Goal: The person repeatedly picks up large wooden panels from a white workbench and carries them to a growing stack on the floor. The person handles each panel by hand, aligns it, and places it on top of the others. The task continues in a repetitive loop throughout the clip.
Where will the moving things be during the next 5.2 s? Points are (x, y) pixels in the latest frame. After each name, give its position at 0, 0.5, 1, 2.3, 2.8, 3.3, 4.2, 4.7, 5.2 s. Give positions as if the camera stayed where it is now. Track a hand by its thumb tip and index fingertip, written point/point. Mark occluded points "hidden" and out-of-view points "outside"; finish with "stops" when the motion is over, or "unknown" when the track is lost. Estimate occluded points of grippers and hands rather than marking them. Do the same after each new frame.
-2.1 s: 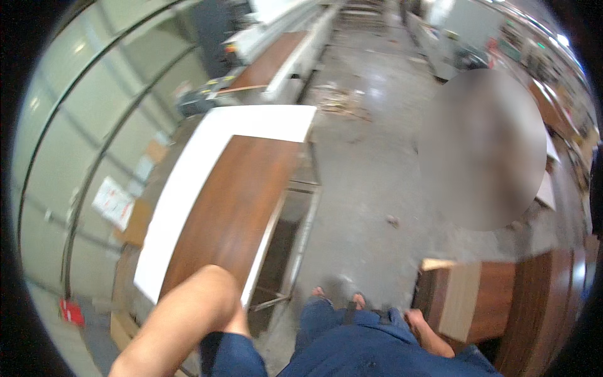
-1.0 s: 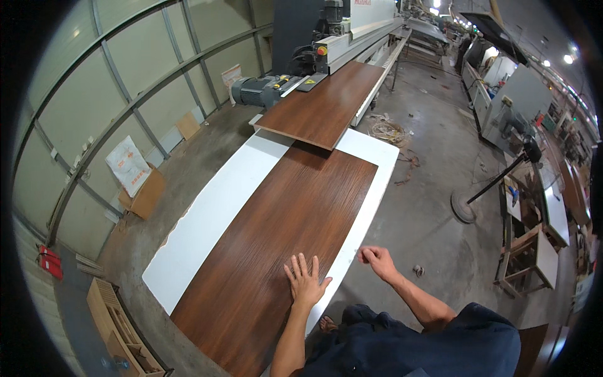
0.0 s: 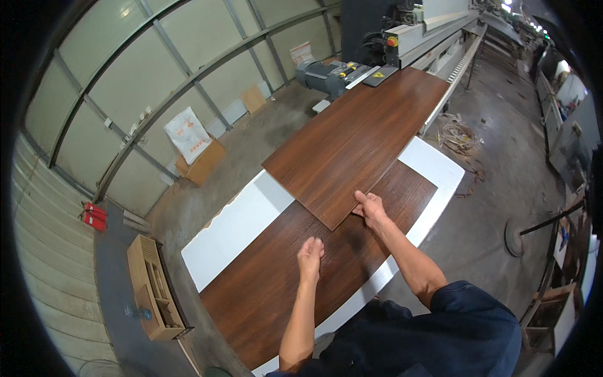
brown wood-grain panel: (353, 141) (388, 233) (306, 277) (348, 241) (331, 250) (339, 249) (299, 356) (317, 366) outside
left hand: (318, 243)/(317, 240) (290, 272)/(292, 269) (244, 340)/(245, 337) (263, 365)/(236, 352) (264, 365)/(240, 352) (259, 361)/(242, 352) (274, 296)/(262, 288) (279, 293)/(268, 287) (285, 286)/(275, 280)
right hand: (358, 192)/(358, 198) (339, 266)/(342, 271) (353, 273)/(357, 279) (433, 205)/(434, 182) (434, 204)/(436, 192) (433, 205)/(436, 189) (433, 323)/(443, 312) (446, 295)/(443, 302) (442, 292)/(439, 304)

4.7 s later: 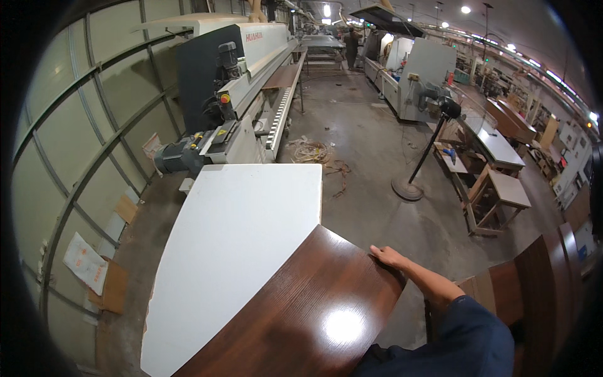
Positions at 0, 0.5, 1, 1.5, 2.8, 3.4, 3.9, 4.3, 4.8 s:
brown wood-grain panel: (297, 325) (308, 325) (380, 343) (495, 344) (500, 333) (498, 332) (501, 347) stops
left hand: (242, 348)/(229, 350) (241, 337)/(230, 339) (263, 315)/(251, 319) (417, 254)/(399, 260) (486, 248)/(477, 247) (491, 258)/(479, 256) (495, 260)/(483, 264) stops
right hand: (372, 248)/(377, 257) (365, 248)/(375, 260) (467, 310)/(461, 322) unknown

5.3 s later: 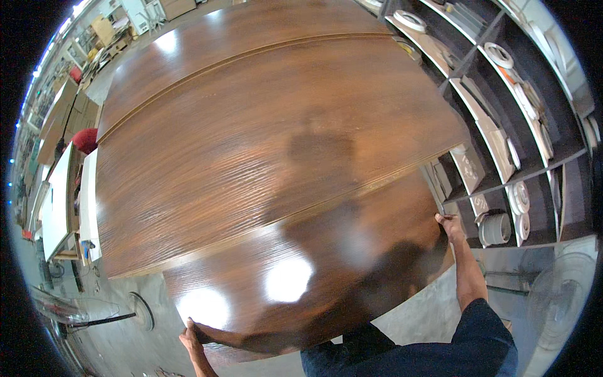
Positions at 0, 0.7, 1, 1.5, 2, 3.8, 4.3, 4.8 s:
brown wood-grain panel: (316, 273) (307, 281) (297, 287) (295, 296) (284, 296) (285, 299) (223, 313) (223, 313)
left hand: (189, 321)/(196, 327) (189, 321)/(192, 325) (189, 323)/(193, 328) (167, 277)/(168, 276) (165, 280)/(165, 278) unknown
right hand: (436, 216)/(438, 218) (445, 215)/(445, 216) (446, 212)/(446, 215) (441, 174)/(435, 171) (441, 170)/(438, 168) (343, 319)/(340, 302) outside/(342, 374) (324, 371)/(323, 368)

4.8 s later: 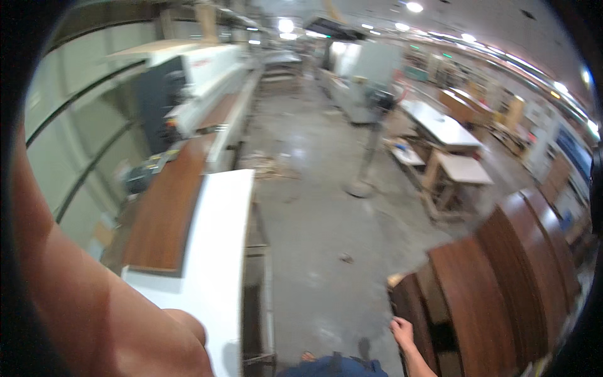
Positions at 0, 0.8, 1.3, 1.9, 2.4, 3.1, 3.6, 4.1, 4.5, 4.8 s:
brown wood-grain panel: (170, 203) (153, 198) (151, 219) (146, 257) (149, 238) (155, 192) stops
brown wood-grain panel: (219, 111) (219, 111) (219, 111) (219, 111) (219, 111) (219, 111) (158, 174) (148, 191) (148, 256) (150, 266)
right hand: (391, 322)/(389, 323) (288, 272)/(289, 274) (203, 234)/(203, 241) (207, 284)/(213, 292) (216, 273)/(221, 279) (224, 259)/(227, 263) (218, 237)/(218, 242) (184, 209)/(183, 215) (182, 217)/(184, 220) (188, 246)/(191, 250)

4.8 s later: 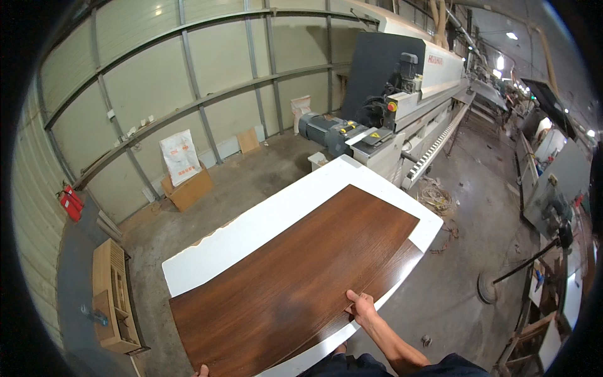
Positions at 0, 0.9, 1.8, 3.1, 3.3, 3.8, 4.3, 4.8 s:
brown wood-grain panel: (292, 283) (331, 260) (395, 248) (342, 257) (392, 246) (337, 339) (335, 364) (321, 374)
left hand: (204, 366)/(204, 366) outside/(196, 364) outside/(197, 368) unknown
right hand: (349, 292)/(347, 296) (422, 268)/(421, 250) (416, 263)/(415, 244) (416, 246)/(415, 248) (418, 252)/(417, 255) (429, 332)/(426, 335) (427, 372)/(424, 370) (408, 375)/(407, 368)

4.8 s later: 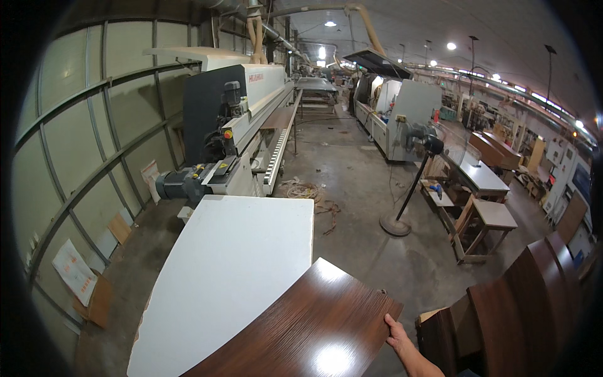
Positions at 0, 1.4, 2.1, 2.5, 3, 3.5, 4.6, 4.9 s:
brown wood-grain panel: (306, 339) (470, 368) (487, 350) (496, 349) (502, 352) (505, 355) (501, 349) (499, 345)
left hand: outside (433, 281)/(415, 282) (479, 278)/(467, 281) (487, 277)/(478, 280) (488, 276)/(479, 278) (490, 276)/(480, 278) (487, 279)/(477, 279) (479, 282)/(470, 281)

